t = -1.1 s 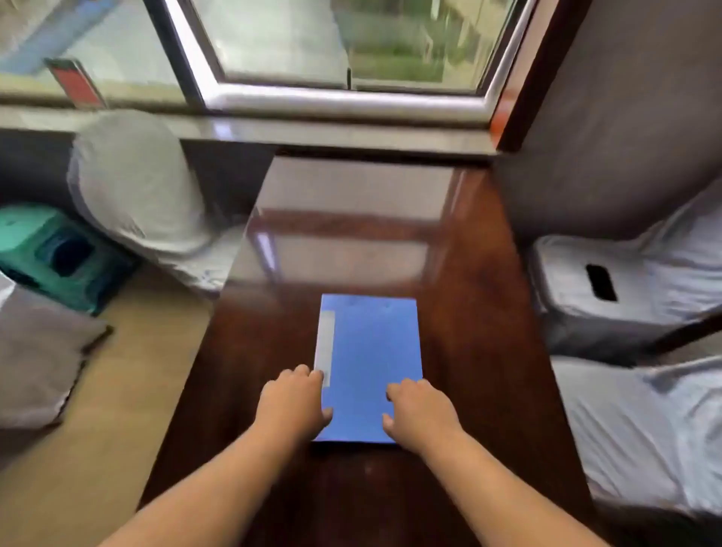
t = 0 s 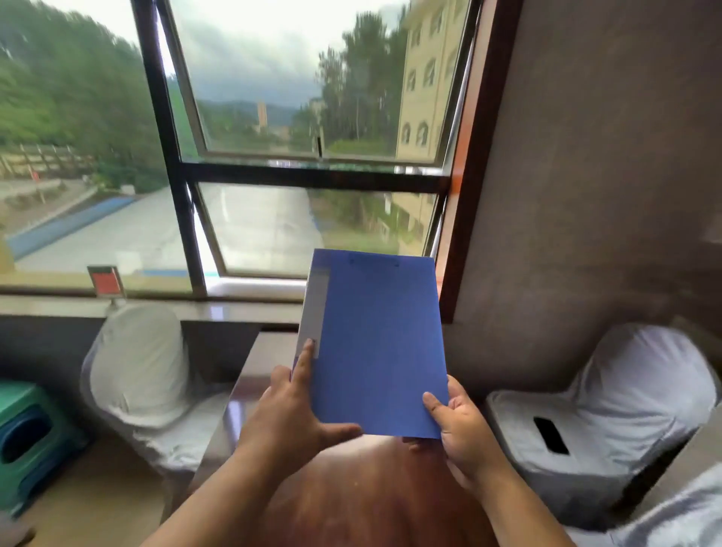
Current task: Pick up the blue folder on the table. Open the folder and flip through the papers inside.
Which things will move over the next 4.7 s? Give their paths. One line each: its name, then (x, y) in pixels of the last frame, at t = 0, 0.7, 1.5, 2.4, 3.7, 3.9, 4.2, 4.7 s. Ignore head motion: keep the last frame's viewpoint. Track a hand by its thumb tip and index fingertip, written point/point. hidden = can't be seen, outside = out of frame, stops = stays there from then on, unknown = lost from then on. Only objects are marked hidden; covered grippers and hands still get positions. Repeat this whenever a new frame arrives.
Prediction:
blue folder: (372, 342) (382, 263) (331, 251) (335, 236) (340, 222) (334, 225) (319, 231) (332, 234)
printed menu pages: hidden (393, 264) (404, 255) (364, 237) (363, 223) (355, 226) stops
left hand: (361, 432)/(306, 337) (283, 299)/(297, 321) (378, 318)/(346, 289) (235, 280)/(252, 290) (262, 278)/(273, 290) (255, 282)/(257, 298) (386, 310)/(367, 289) (356, 268)/(344, 293)
right hand: (422, 394)/(416, 377) (458, 321)/(446, 307) (457, 315)/(445, 303) (490, 303)/(468, 292) (502, 295)/(481, 280) (496, 295)/(474, 281) (482, 300)/(454, 287) (490, 301)/(456, 291)

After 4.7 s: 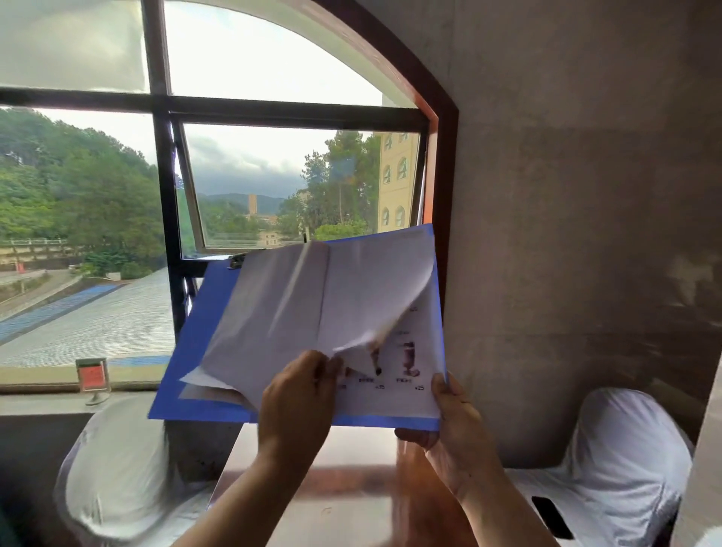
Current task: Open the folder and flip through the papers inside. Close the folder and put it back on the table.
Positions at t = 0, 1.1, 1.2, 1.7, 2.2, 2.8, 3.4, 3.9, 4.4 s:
blue folder: (314, 333) (304, 318) (317, 311) (340, 311) (348, 308) outside outside outside outside
left hand: (331, 359)/(323, 379) (249, 369)/(262, 368) (298, 376)/(296, 370) (283, 361)/(281, 372) (291, 362)/(287, 372) outside outside outside outside
right hand: (432, 379)/(411, 371) (440, 367)/(422, 357) (434, 369)/(415, 358) (412, 354)/(397, 343) (418, 364)/(411, 345) outside outside outside outside

